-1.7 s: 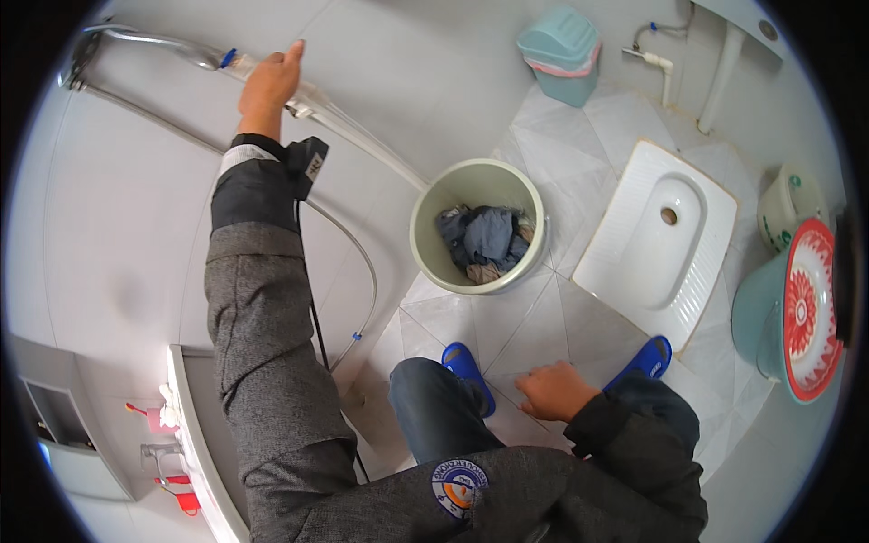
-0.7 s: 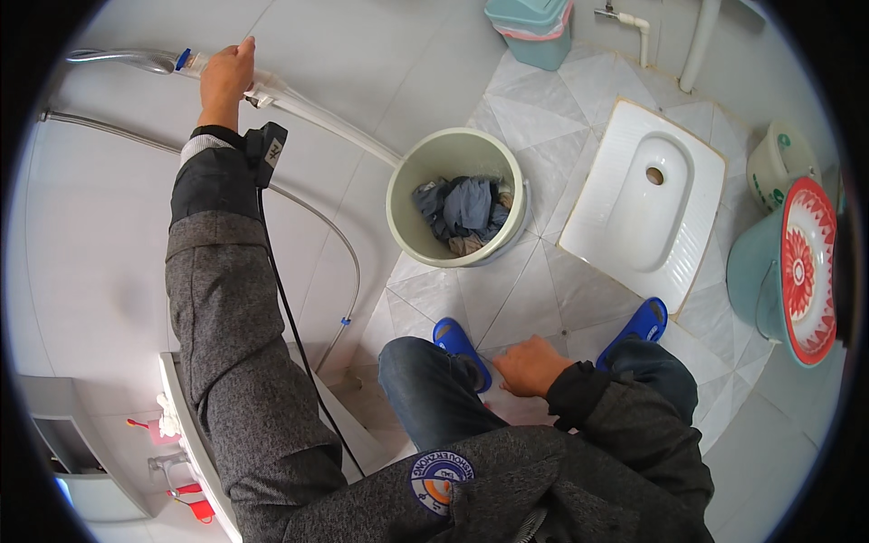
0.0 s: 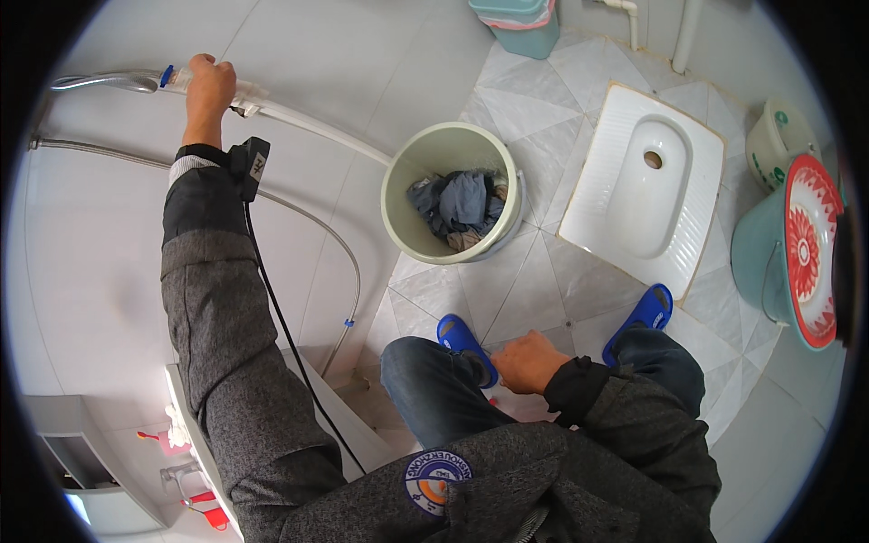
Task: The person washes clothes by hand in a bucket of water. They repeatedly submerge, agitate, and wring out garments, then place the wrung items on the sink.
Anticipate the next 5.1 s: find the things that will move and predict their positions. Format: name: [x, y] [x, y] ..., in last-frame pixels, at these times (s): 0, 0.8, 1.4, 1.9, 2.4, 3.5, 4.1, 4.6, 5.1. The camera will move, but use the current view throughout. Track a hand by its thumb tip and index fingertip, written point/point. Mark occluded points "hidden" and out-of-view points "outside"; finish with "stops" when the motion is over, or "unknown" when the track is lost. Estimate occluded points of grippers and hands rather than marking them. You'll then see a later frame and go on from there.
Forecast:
pale green plastic bucket: [452, 193] [455, 194] [497, 242] [527, 297] stops
blue-grey garment: [456, 202] [456, 202] [456, 202] [521, 286] [530, 268] [542, 259] [548, 282] [575, 266] [558, 256]
left hand: [221, 64]/[206, 62] [491, 250]/[483, 234] [518, 325]/[529, 305] [513, 357]/[527, 335] [408, 317]/[408, 296] [398, 277]/[390, 254] [398, 297]/[390, 268] [405, 324]/[406, 288] [434, 299]/[432, 267]
right hand: [506, 375]/[507, 370] [508, 368]/[512, 369] [544, 330]/[546, 310] [539, 308]/[532, 268] [492, 317]/[509, 276] [528, 268]/[518, 244] [521, 302]/[520, 261] [545, 296]/[544, 286] [531, 246]/[540, 246]

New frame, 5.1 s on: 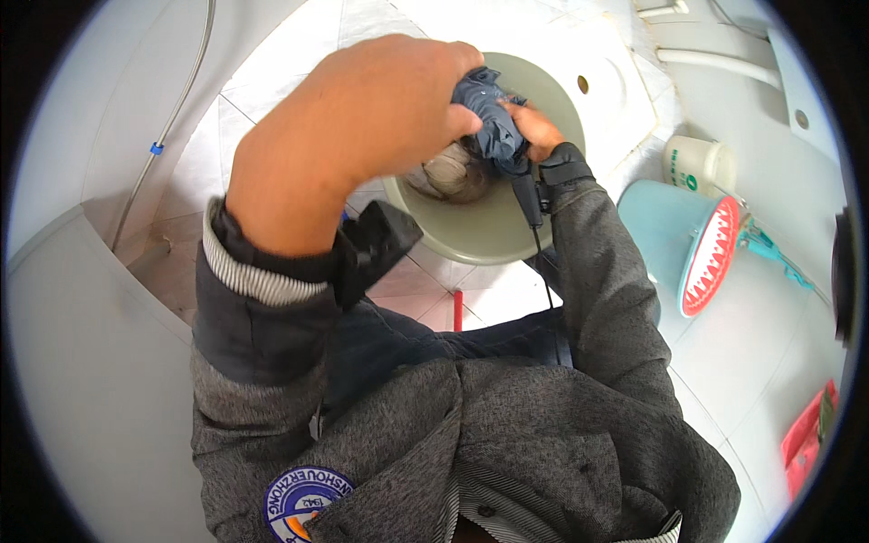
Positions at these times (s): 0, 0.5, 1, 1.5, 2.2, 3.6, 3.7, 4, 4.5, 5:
blue-grey garment: [493, 119] [475, 126] [473, 114] [479, 148] [461, 190] [467, 129] [466, 137] [463, 150] [473, 171] [434, 185]
beige garment: [449, 174] [449, 174] [449, 174] [449, 174] [449, 174] [449, 174] [449, 174] [449, 174] [443, 159] [435, 141]
left hand: [459, 120]/[463, 65] [421, 130]/[431, 70] [397, 128]/[408, 69] [432, 128]/[442, 68] [434, 105]/[436, 56] [418, 110]/[420, 54] [419, 108]/[421, 53] [415, 118]/[418, 57] [401, 120]/[407, 59] [428, 80]/[432, 22]
right hand: [495, 98]/[489, 101] [426, 178]/[440, 150] [427, 164]/[431, 143] [450, 134]/[458, 86] [462, 174]/[456, 159] [468, 153]/[472, 147] [474, 165]/[478, 159] [493, 171]/[496, 160] [440, 150]/[439, 132] [505, 154]/[508, 139]

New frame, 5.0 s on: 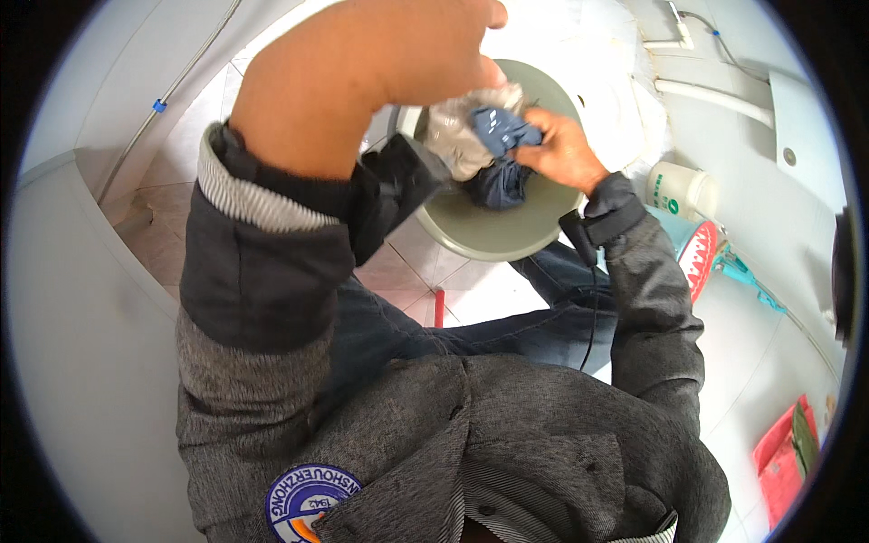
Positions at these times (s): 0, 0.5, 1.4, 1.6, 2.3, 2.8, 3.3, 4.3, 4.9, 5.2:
blue-grey garment: [501, 156] [485, 198] [461, 152] [469, 162] [493, 193] [445, 176] [455, 169] stops
beige garment: [459, 132] [480, 141] [475, 105] [459, 126] [471, 136] [481, 85] [481, 85] [591, 168] [466, 140] [456, 130]
left hand: [485, 70]/[492, 20] [469, 62]/[457, 13] [464, 93]/[473, 44] [481, 77]/[484, 29] [480, 62]/[468, 13] [442, 86]/[457, 32] [445, 100]/[459, 47] [484, 62]/[476, 18] [452, 72]/[461, 23] [450, 99]/[469, 36]
right hand: [513, 156]/[517, 142] [530, 177]/[531, 128] [456, 137]/[469, 116] [484, 147]/[494, 134] [527, 191]/[517, 138] [447, 189]/[436, 161] [469, 158]/[462, 138] [674, 207]/[672, 181] [492, 190]/[492, 163] [441, 184]/[440, 169]

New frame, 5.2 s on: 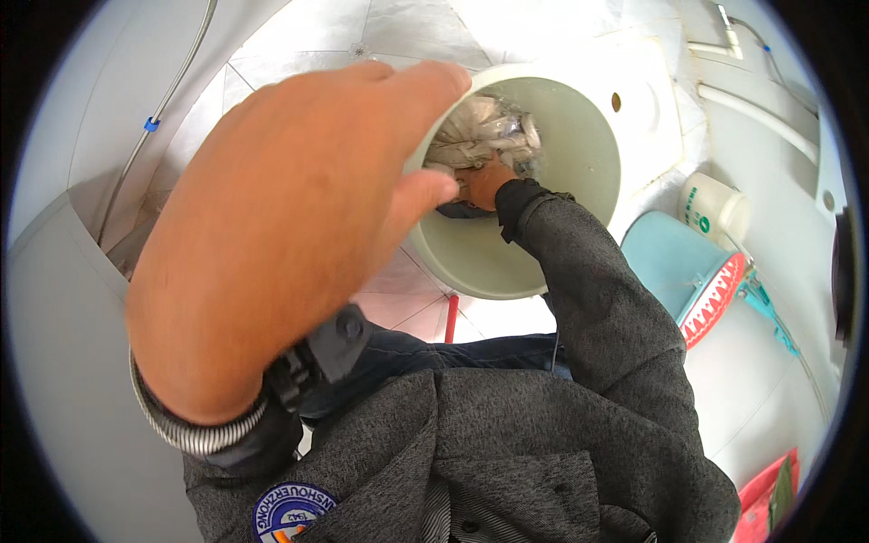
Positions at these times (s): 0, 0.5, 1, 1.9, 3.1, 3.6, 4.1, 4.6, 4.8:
beige garment: [478, 137] [495, 137] [549, 163] [486, 147] [481, 167] [491, 190] [507, 222] [560, 254] [521, 217]
left hand: [444, 189]/[477, 83] [467, 152]/[488, 84] [509, 167]/[513, 102] [478, 150]/[494, 80] [501, 122]/[504, 54] [483, 149]/[493, 84] [487, 151]/[504, 89] [556, 174]/[561, 111] [549, 154]/[542, 93]
right hand: [460, 194]/[460, 175] [458, 166]/[464, 159] [581, 161]/[577, 131] [469, 173]/[461, 139] [484, 200]/[479, 165] [503, 131]/[516, 114] [460, 141]/[469, 132] [613, 221]/[643, 229] [552, 222]/[565, 192]

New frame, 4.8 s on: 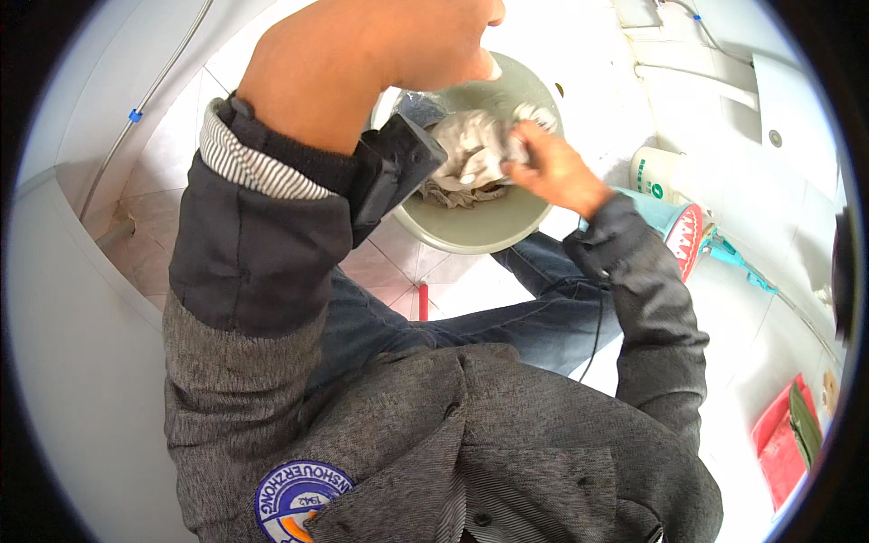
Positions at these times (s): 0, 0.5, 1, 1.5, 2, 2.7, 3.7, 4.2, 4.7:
blue-grey garment: [420, 110] [420, 110] [420, 110] [420, 110] [420, 110] [420, 110] [420, 110] [420, 110] [421, 127]
beige garment: [475, 153] [444, 150] [436, 178] [527, 132] [434, 145] [450, 125] [436, 152] [544, 146] [430, 162]
left hand: [484, 61]/[476, 33] [401, 88]/[418, 36] [436, 85]/[446, 40] [458, 51]/[451, 4] [432, 65]/[434, 12] [449, 104]/[457, 59] [461, 89]/[468, 39] [452, 55]/[446, 11] [454, 52]/[446, 10]
right hand: [505, 170]/[513, 145] [398, 181]/[401, 150] [418, 145]/[425, 123] [602, 139]/[598, 112] [459, 182]/[447, 161] [411, 165]/[402, 138] [446, 103]/[444, 97] [607, 133]/[601, 115] [427, 135]/[428, 110]

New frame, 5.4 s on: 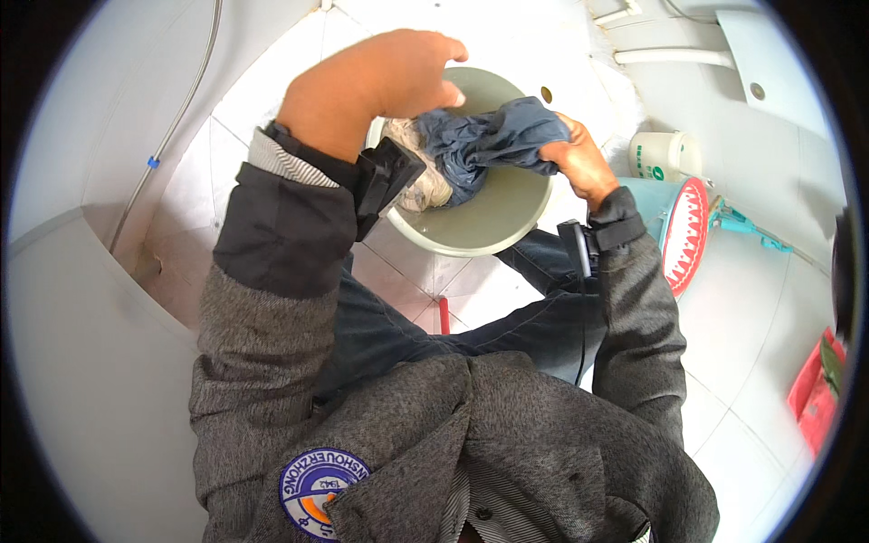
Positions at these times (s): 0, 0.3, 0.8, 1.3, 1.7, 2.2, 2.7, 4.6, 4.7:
blue-grey garment: [489, 140] [540, 140] [523, 141] [483, 109] [513, 88] [478, 106] [532, 111] [474, 125] [472, 130]
left hand: [448, 96]/[460, 56] [456, 126]/[486, 72] [465, 129]/[475, 110] [474, 87]/[496, 68] [507, 42]/outside [513, 90]/[523, 58] [489, 75]/[489, 40] [472, 72]/[517, 33] [488, 86]/[541, 50]
right hand: [533, 153]/[516, 128] [612, 172]/[620, 151] [603, 168]/[600, 124] [539, 190]/[547, 141] [553, 150]/[568, 100] [520, 145]/[519, 87] [611, 103]/[583, 86] [523, 127]/[512, 115] [517, 122]/[511, 105]

